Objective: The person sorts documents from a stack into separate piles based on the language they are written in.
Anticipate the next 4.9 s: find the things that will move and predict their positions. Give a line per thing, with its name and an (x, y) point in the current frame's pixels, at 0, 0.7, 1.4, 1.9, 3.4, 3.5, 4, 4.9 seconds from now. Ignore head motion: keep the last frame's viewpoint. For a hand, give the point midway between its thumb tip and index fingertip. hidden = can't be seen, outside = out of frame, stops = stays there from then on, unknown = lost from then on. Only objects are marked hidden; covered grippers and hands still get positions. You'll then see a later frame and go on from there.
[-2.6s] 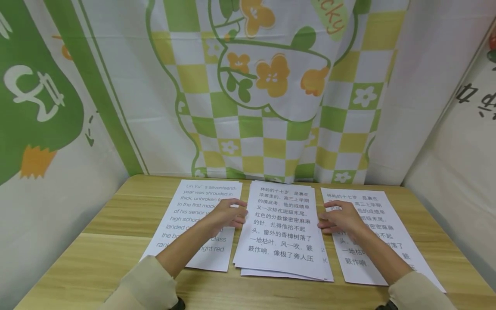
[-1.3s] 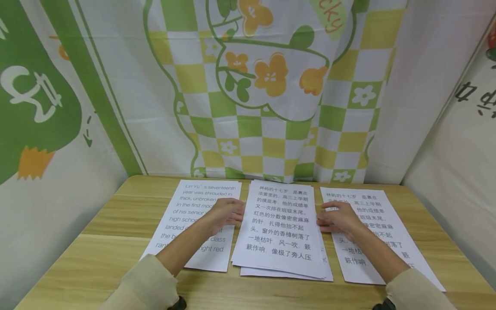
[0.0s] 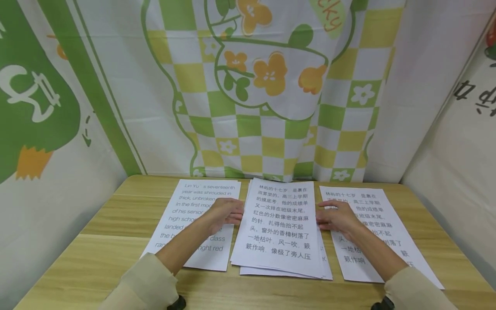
white sheet with Chinese text: (278, 225) (280, 225) (284, 225) (288, 224) (319, 224) (323, 224) (333, 227) (349, 229)
left hand: (236, 204) (239, 207) (241, 208) (244, 209) (271, 208) (274, 208) (285, 210) (300, 213)
right hand: (309, 208) (307, 210) (309, 207) (314, 207) (342, 208) (345, 208) (355, 210) (371, 212)

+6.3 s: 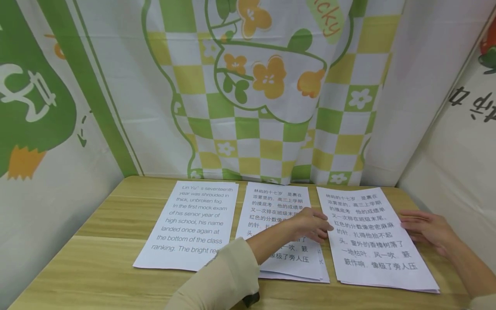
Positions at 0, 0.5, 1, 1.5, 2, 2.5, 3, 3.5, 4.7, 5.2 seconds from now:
left hand: (322, 223) (323, 225) (322, 226) (309, 222) (286, 212) (270, 208) (254, 206) (243, 205) (238, 202) (237, 203)
right hand: (388, 217) (389, 218) (388, 218) (363, 211) (333, 212) (317, 213) (309, 211) stops

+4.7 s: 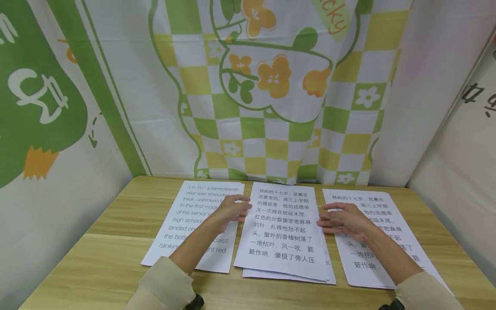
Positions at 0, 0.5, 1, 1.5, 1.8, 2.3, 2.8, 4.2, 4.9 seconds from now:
white sheet with Chinese text: (282, 228) (282, 228) (283, 228) (281, 228) (282, 228) (283, 232) (286, 233) (320, 233) (332, 235)
left hand: (244, 202) (243, 203) (244, 202) (242, 201) (241, 200) (244, 204) (246, 206) (273, 206) (282, 210)
right hand: (314, 210) (314, 209) (313, 209) (315, 209) (314, 210) (311, 213) (311, 213) (342, 213) (355, 217)

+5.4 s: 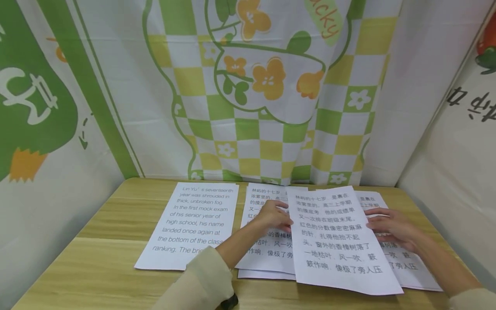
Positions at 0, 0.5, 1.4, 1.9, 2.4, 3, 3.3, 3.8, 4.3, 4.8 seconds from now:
white sheet with Chinese text: (333, 237) (343, 234) (361, 236) (369, 234) (372, 236) (368, 236) stops
left hand: (283, 213) (291, 214) (313, 219) (320, 225) (326, 227) (324, 226) (321, 227) (298, 223) (273, 221) (251, 214)
right hand: (356, 218) (362, 215) (379, 213) (387, 212) (391, 216) (391, 217) (374, 214) (339, 215) (321, 216) (311, 216)

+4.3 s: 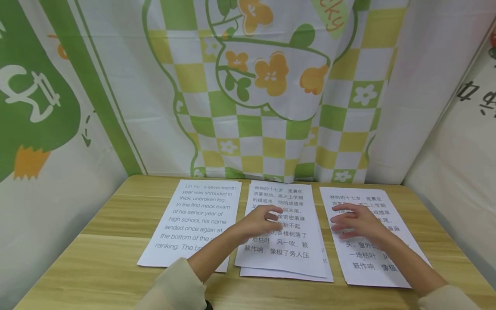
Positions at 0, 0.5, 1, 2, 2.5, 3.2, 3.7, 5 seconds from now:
white sheet with Chinese text: (281, 226) (281, 226) (281, 226) (280, 226) (281, 225) (283, 227) (283, 228) (299, 223)
left hand: (276, 219) (254, 211) (240, 208) (237, 206) (236, 204) (243, 207) (243, 209) (254, 208)
right hand: (324, 214) (314, 214) (314, 211) (312, 210) (307, 210) (306, 212) (307, 213) (324, 211)

